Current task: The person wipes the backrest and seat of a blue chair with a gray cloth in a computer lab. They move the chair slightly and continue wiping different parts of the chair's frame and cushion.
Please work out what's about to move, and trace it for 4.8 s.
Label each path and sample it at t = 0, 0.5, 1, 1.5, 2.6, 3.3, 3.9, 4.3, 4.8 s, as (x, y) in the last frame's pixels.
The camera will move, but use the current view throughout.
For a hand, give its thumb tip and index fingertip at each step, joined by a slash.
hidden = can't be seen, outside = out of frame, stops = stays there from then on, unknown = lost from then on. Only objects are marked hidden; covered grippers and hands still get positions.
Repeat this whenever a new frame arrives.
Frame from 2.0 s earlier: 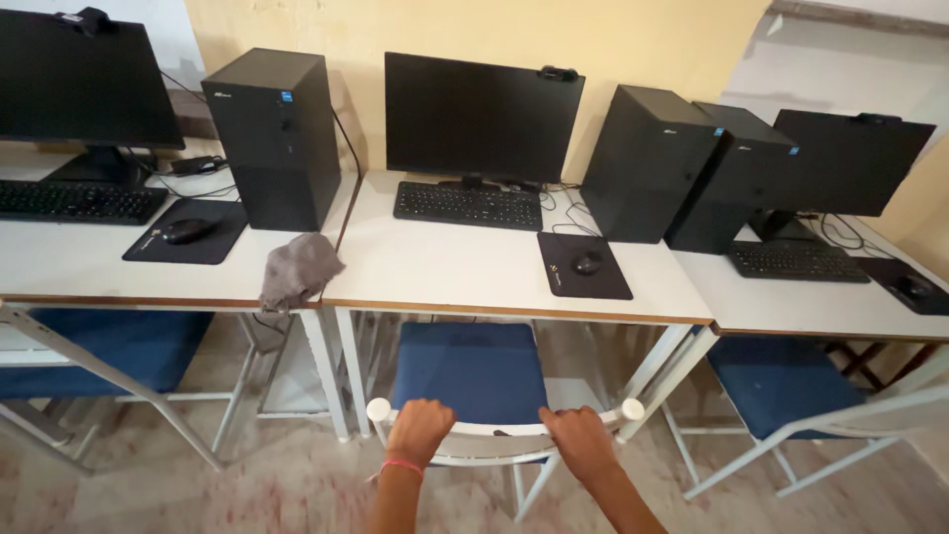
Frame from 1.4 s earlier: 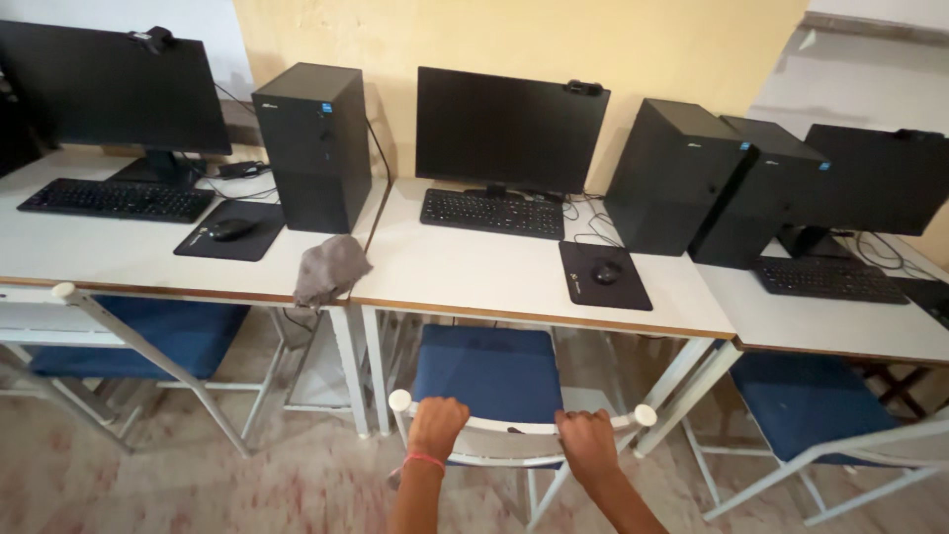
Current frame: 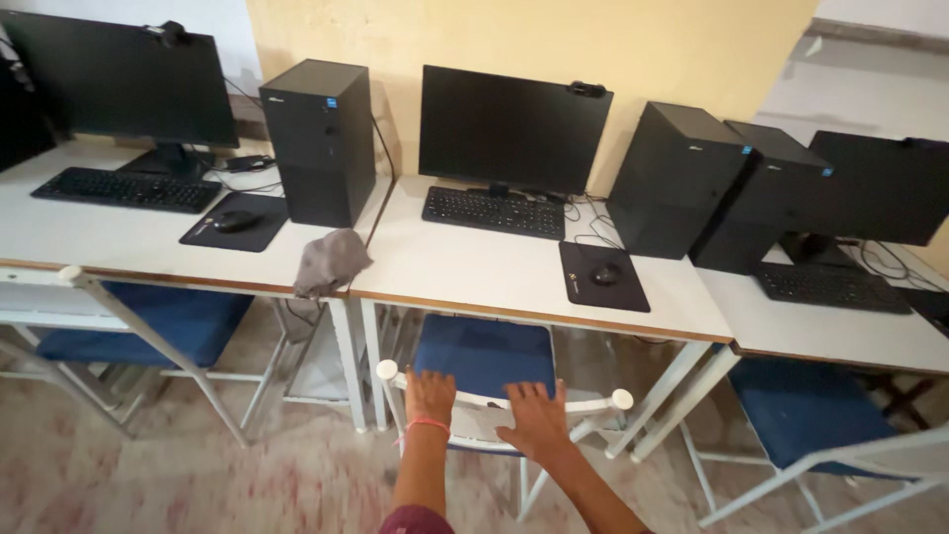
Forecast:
white chair with blue seat: (133, 334) (133, 334) (133, 334) (133, 334) (133, 334) (133, 334) (148, 341) (150, 346) (157, 349)
left hand: (442, 394)/(445, 382) (438, 373)/(424, 353) (375, 324)/(375, 306) (307, 298)/(310, 286) (216, 274)/(219, 257) (167, 284)/(168, 273) (131, 307)/(138, 302) (131, 308)/(139, 303) (122, 314)/(132, 306)
right hand: (501, 434)/(508, 388) (458, 399)/(460, 347) (406, 344)/(411, 312) (327, 313)/(328, 284) (215, 278)/(215, 247) (161, 291)/(159, 263) (118, 315)/(122, 288) (147, 306)/(137, 296) (161, 313)/(159, 310)

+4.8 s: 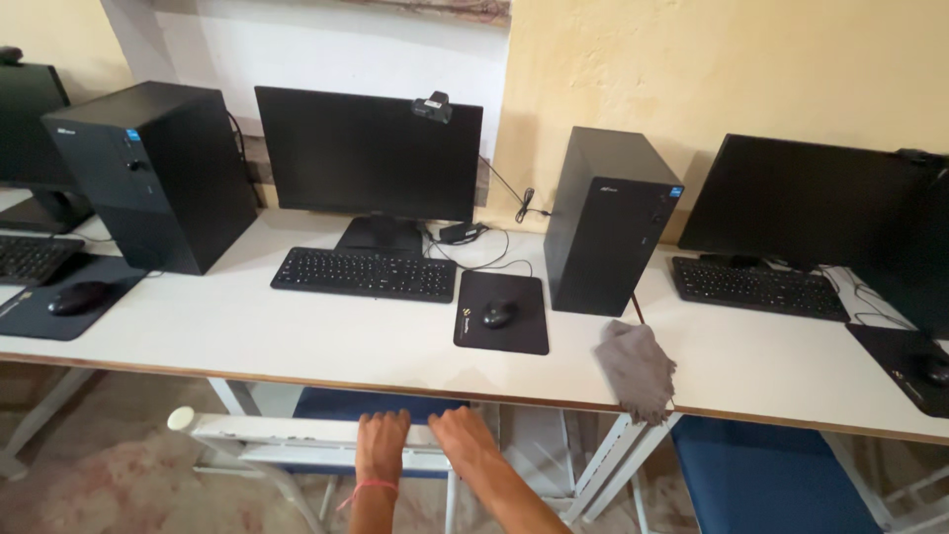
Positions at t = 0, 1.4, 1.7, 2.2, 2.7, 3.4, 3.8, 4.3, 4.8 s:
gray cloth: (636, 368) (636, 368) (636, 368) (636, 368) (636, 368) (628, 361) (623, 359) (589, 398) (508, 435)
white chair with blue seat: (356, 438) (381, 470) (374, 484) (385, 468) stops
left hand: (391, 433)/(401, 423) (398, 491)/(399, 489) (419, 532)/(411, 522) (445, 491)/(438, 478) (541, 395)/(539, 393) (592, 395)/(592, 366) (575, 399)/(577, 380) (548, 393)/(549, 392) (461, 399)/(457, 391)
right hand: (451, 438)/(442, 433) outside outside (459, 530)/(460, 504) (560, 415)/(566, 411) (604, 397)/(598, 362) (617, 391)/(606, 378) (585, 405)/(571, 390) (504, 419)/(493, 388)

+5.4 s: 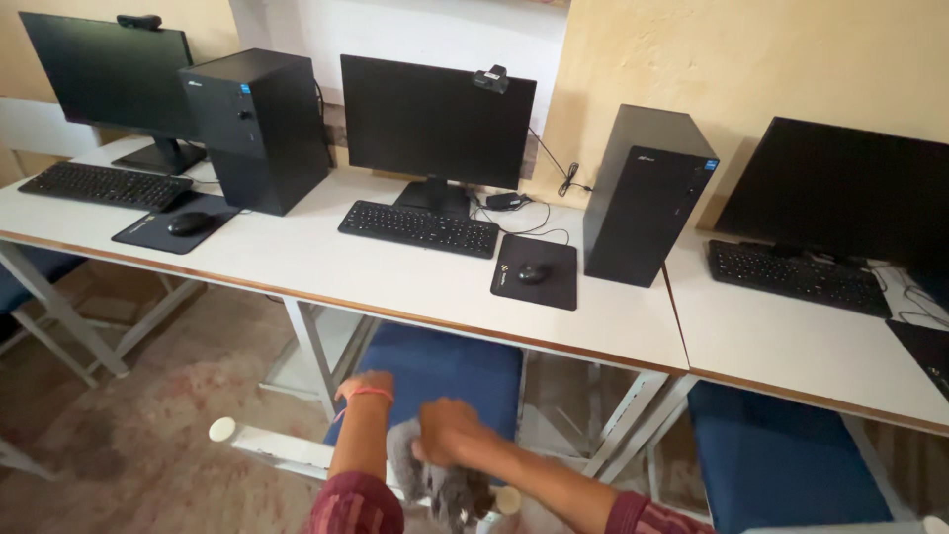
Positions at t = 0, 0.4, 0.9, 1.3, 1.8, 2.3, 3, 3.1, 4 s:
gray cloth: (440, 475) (425, 481) (433, 471) (422, 471) (401, 482) (440, 486) (356, 478) (355, 478) (366, 478)
left hand: (381, 385)/(378, 383) (388, 425)/(376, 425) (368, 423)/(370, 425) (341, 420)/(339, 433) (342, 419)/(341, 427) (347, 415)/(343, 431) (337, 419)/(340, 438) (335, 418)/(339, 438) (345, 437)/(348, 438)
right hand: (419, 447)/(438, 438) (426, 461)/(440, 440) (421, 512)/(433, 458) (399, 503)/(412, 448) (391, 486)/(405, 452) (449, 532)/(445, 476) (376, 506)/(368, 457) stops

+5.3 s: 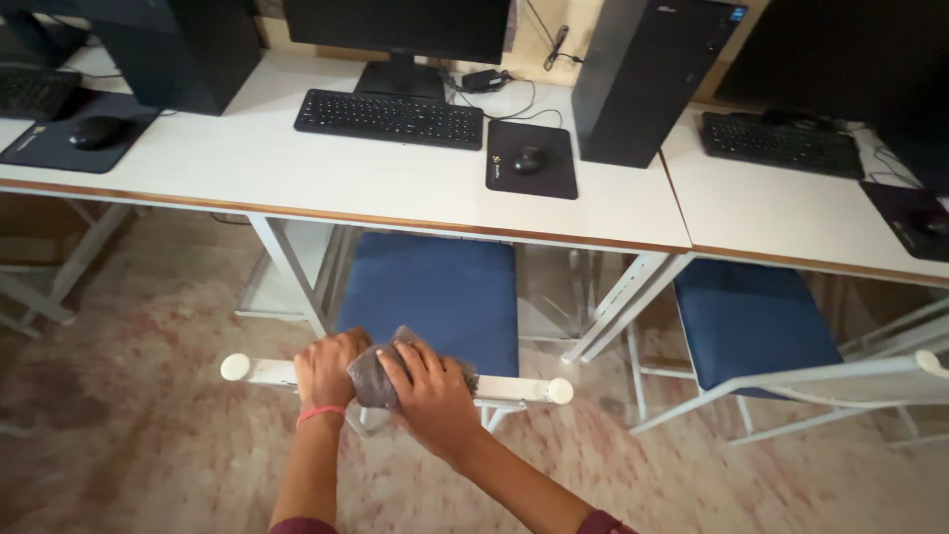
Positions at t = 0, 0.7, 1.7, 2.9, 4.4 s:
gray cloth: (403, 372) (486, 375) (495, 383) (450, 382) (371, 389)
white chair with blue seat: (423, 329) (426, 326) (459, 347) (462, 348) (448, 355)
left hand: (363, 341)/(364, 346) (375, 327)/(355, 346) (332, 322)/(318, 349) (338, 311)/(348, 330) (319, 310)/(332, 326)
right hand: (389, 413)/(384, 353) (464, 399)/(478, 347) (485, 416)/(479, 374) (459, 413)/(441, 403) (373, 397)/(338, 363)

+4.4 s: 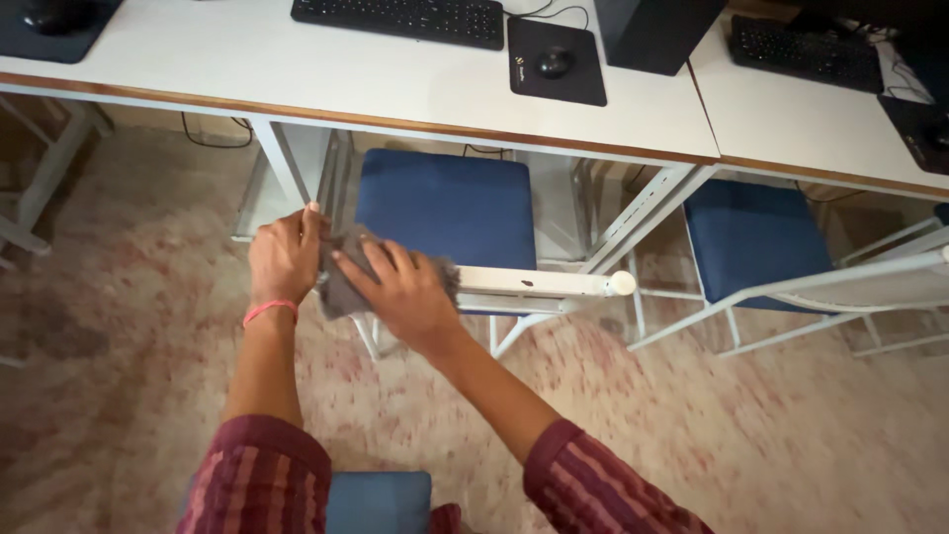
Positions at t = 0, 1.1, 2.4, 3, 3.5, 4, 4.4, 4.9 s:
gray cloth: (374, 277) (360, 277) (356, 271) (403, 283) (483, 283) (379, 277) (363, 276) (465, 278)
left hand: (312, 203)/(325, 223) (299, 203)/(315, 217) (285, 203)/(306, 214) (282, 202)/(304, 213) (308, 212)/(303, 222) (297, 199)/(282, 174) (286, 211)/(288, 181) (295, 220)/(296, 186)
right hand: (376, 287)/(340, 251) (346, 295)/(319, 256) (335, 285)/(316, 245) (392, 288)/(382, 242) (464, 307)/(467, 254) (370, 294)/(344, 255) (354, 303)/(308, 275) (481, 297)/(448, 271)

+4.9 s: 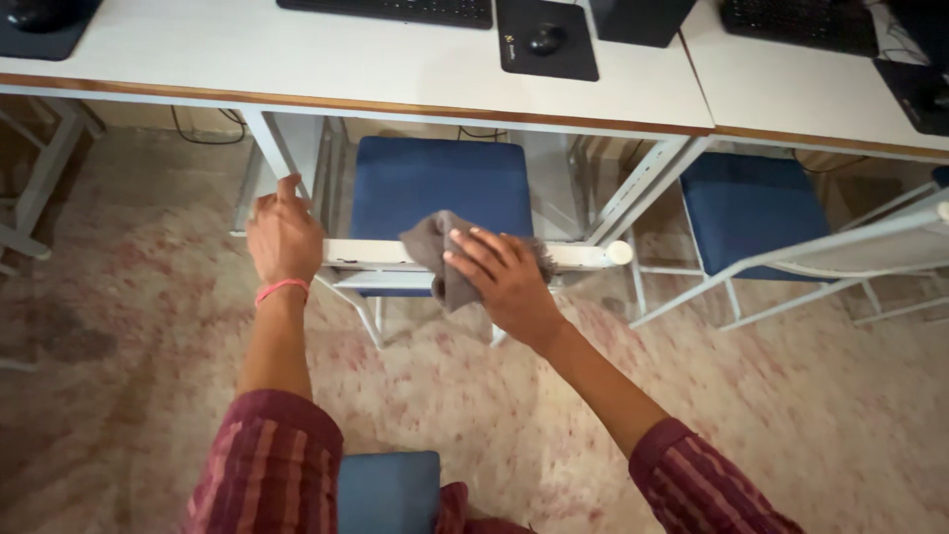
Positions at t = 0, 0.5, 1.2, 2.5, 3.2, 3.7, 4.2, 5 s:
gray cloth: (466, 258) (479, 275) (514, 254) (520, 252) (504, 245) (559, 250) (548, 251) (546, 262)
left hand: (297, 213)/(297, 179) (403, 212)/(389, 228) (415, 216)/(401, 248) (412, 214)/(398, 240) (407, 212)/(398, 233) (443, 214)/(426, 238) (495, 225)/(483, 243) (496, 228)/(476, 247)
right hand: (482, 276)/(449, 252) (456, 243)/(467, 218) (509, 274)/(508, 231) (512, 265)/(528, 222) (509, 264)/(492, 235) (551, 256)/(549, 211) (552, 202)/(558, 202) (544, 212)/(557, 209)

